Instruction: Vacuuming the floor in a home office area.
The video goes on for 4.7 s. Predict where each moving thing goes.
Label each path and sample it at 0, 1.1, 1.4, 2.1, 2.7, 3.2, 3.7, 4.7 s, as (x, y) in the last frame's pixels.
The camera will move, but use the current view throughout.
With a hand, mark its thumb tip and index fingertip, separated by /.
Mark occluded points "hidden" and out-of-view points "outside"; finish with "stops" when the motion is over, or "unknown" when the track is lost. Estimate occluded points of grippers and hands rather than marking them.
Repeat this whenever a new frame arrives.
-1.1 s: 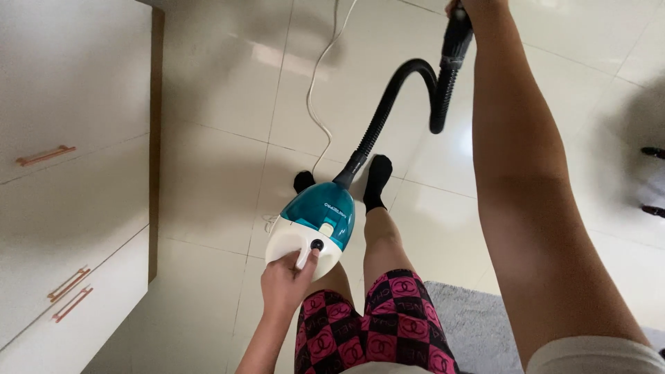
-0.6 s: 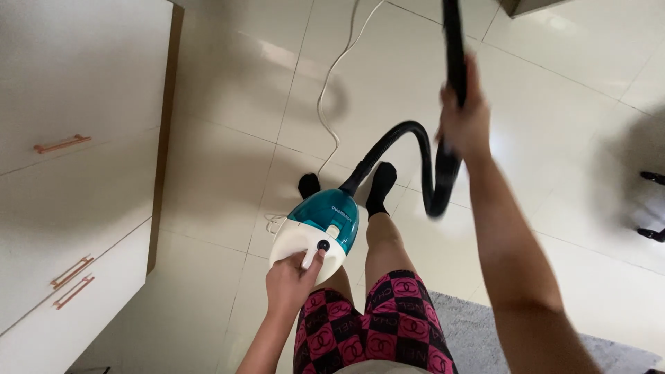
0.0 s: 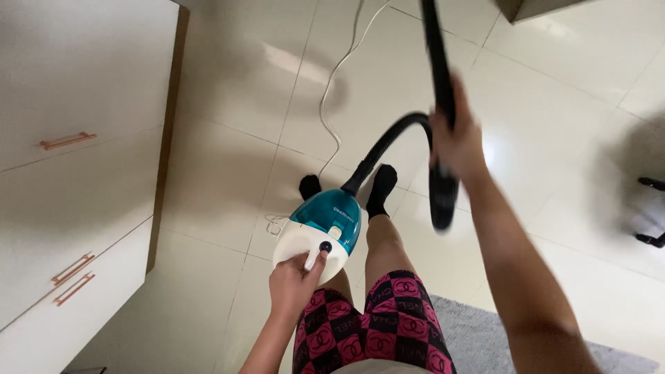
teal and white vacuum cleaner: (319, 236) (310, 237) (308, 243) (276, 233) (257, 239) (258, 252) (284, 294) (359, 348)
black vacuum wand with floor nozzle: (439, 62) (372, 58) (392, 79) (339, 70) (339, 48) (362, 49) (391, 180) (474, 207)
left hand: (324, 253)/(315, 267) (315, 263)/(308, 265) (310, 262)/(304, 263) (271, 254)/(270, 258) (246, 265)/(254, 276) (247, 278)/(250, 286) (280, 315)/(273, 312) (362, 372)/outside
right hand: (436, 115)/(458, 70) (379, 91)/(383, 54) (405, 139)/(421, 101) (332, 121)/(352, 99) (331, 71)/(336, 77) (358, 88)/(366, 93) (419, 280)/(426, 287) (471, 262)/(480, 267)

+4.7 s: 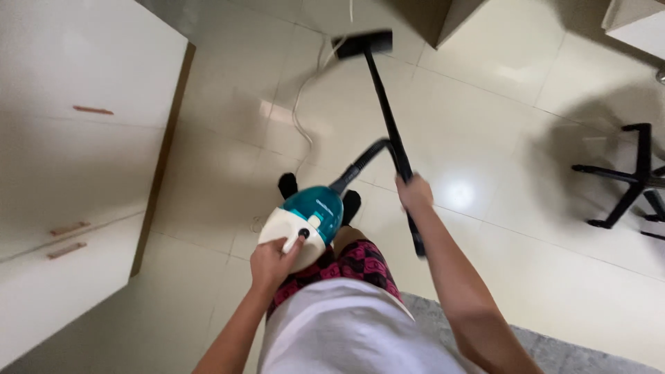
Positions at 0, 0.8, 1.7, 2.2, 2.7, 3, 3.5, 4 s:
teal and white vacuum cleaner: (302, 225) (319, 220) (285, 259) (296, 246) (319, 229) (315, 229) (294, 223) (326, 222)
black vacuum wand with floor nozzle: (392, 130) (418, 143) (397, 167) (422, 81) (426, 106) (424, 45) (389, 125) (401, 113)
left hand: (303, 240)/(289, 255) (323, 232)/(301, 247) (289, 268)/(273, 279) (301, 260)/(285, 273) (326, 239)/(311, 253) (320, 246)/(305, 264) (301, 236)/(287, 252) (332, 235)/(324, 260)
right hand: (396, 174)/(406, 184) (416, 193)/(428, 188) (395, 211)/(413, 190) (418, 114)/(430, 96) (425, 148)/(441, 126) (421, 85)/(438, 63) (403, 177)/(412, 146) (449, 164)/(438, 128)

